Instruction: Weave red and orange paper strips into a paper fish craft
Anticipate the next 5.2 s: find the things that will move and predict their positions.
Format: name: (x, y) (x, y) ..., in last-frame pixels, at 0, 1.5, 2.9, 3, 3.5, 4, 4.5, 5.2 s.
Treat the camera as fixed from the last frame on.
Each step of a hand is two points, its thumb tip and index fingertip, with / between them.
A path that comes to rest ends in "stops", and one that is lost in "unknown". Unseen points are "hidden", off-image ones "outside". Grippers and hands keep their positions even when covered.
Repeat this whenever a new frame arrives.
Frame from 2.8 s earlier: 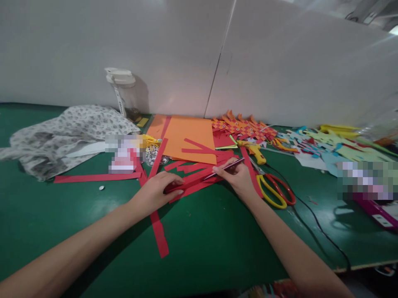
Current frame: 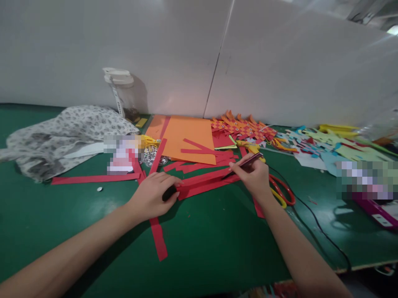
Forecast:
thin magenta metal tweezers: (241, 166) (227, 173) (222, 173) (223, 173) (222, 176) (211, 180) (214, 179) (212, 181)
left hand: (175, 192)/(181, 186) (180, 190)/(181, 190) (180, 190)/(181, 190) (180, 190)/(181, 190) (182, 196)/(181, 195) (183, 202)/(182, 202) (183, 202)/(181, 202) (183, 200)/(184, 198)
right hand: (230, 163)/(238, 166) (214, 172)/(222, 178) (209, 172)/(218, 177) (211, 171)/(220, 177) (209, 175)/(219, 181) (200, 180)/(209, 182) (202, 178)/(211, 182) (199, 181)/(208, 185)

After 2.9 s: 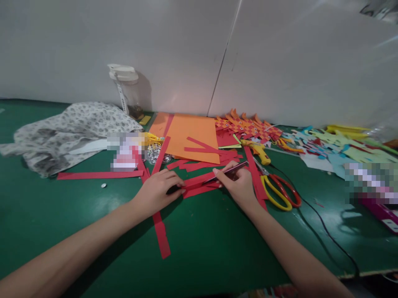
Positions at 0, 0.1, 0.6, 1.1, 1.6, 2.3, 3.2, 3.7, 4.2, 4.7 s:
thin magenta metal tweezers: (226, 172) (227, 172) (226, 175) (215, 179) (219, 178) (216, 180) (217, 180) (215, 179) (229, 173) (216, 178)
left hand: (183, 188)/(184, 188) (183, 189)/(184, 188) (186, 195)/(184, 193) (186, 201)/(186, 200) (186, 201)/(184, 201) (186, 199)/(188, 196) (185, 199)/(177, 201) (186, 201)/(187, 197) stops
right hand: (214, 170)/(222, 176) (216, 170)/(224, 176) (214, 174)/(224, 180) (204, 178)/(213, 181) (206, 176)/(215, 181) (204, 179)/(212, 184) (204, 180)/(212, 184) (205, 178)/(213, 182) (218, 172)/(227, 176) (206, 177)/(214, 180)

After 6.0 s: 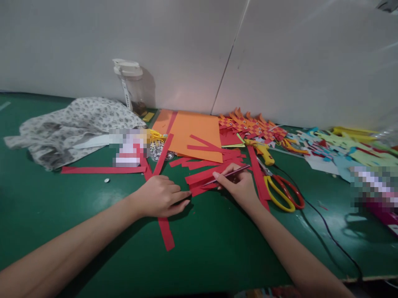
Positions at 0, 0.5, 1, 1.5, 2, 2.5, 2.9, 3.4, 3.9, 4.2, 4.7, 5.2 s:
thin magenta metal tweezers: (226, 175) (222, 178) (218, 180) (221, 181) (220, 182) (220, 182) (220, 182) (221, 178) (226, 177) (219, 181) (223, 179) (220, 181)
right hand: (214, 175)/(223, 179) (210, 176)/(219, 180) (207, 180)/(217, 183) (209, 179)/(218, 184) (208, 180)/(218, 185) (207, 180)/(217, 186) (208, 180)/(218, 185) (210, 177)/(220, 181) (213, 175)/(222, 181) (207, 179)/(218, 184) (211, 178)/(220, 183) (207, 179)/(218, 184)

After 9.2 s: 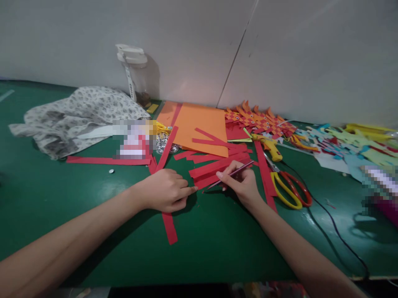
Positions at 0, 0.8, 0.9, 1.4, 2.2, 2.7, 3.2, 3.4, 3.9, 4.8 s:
thin magenta metal tweezers: (229, 175) (232, 175) (231, 175) (228, 169) (224, 169) (225, 169) (229, 168) (226, 170) (229, 169) (232, 168)
right hand: (217, 174)/(228, 178) (218, 174)/(228, 179) (218, 174)/(228, 179) (215, 167)/(224, 172) (215, 167)/(224, 171) (214, 168)/(223, 171) (217, 167)/(226, 170) (214, 168)/(223, 171) (217, 166)/(225, 171) (220, 164)/(229, 171)

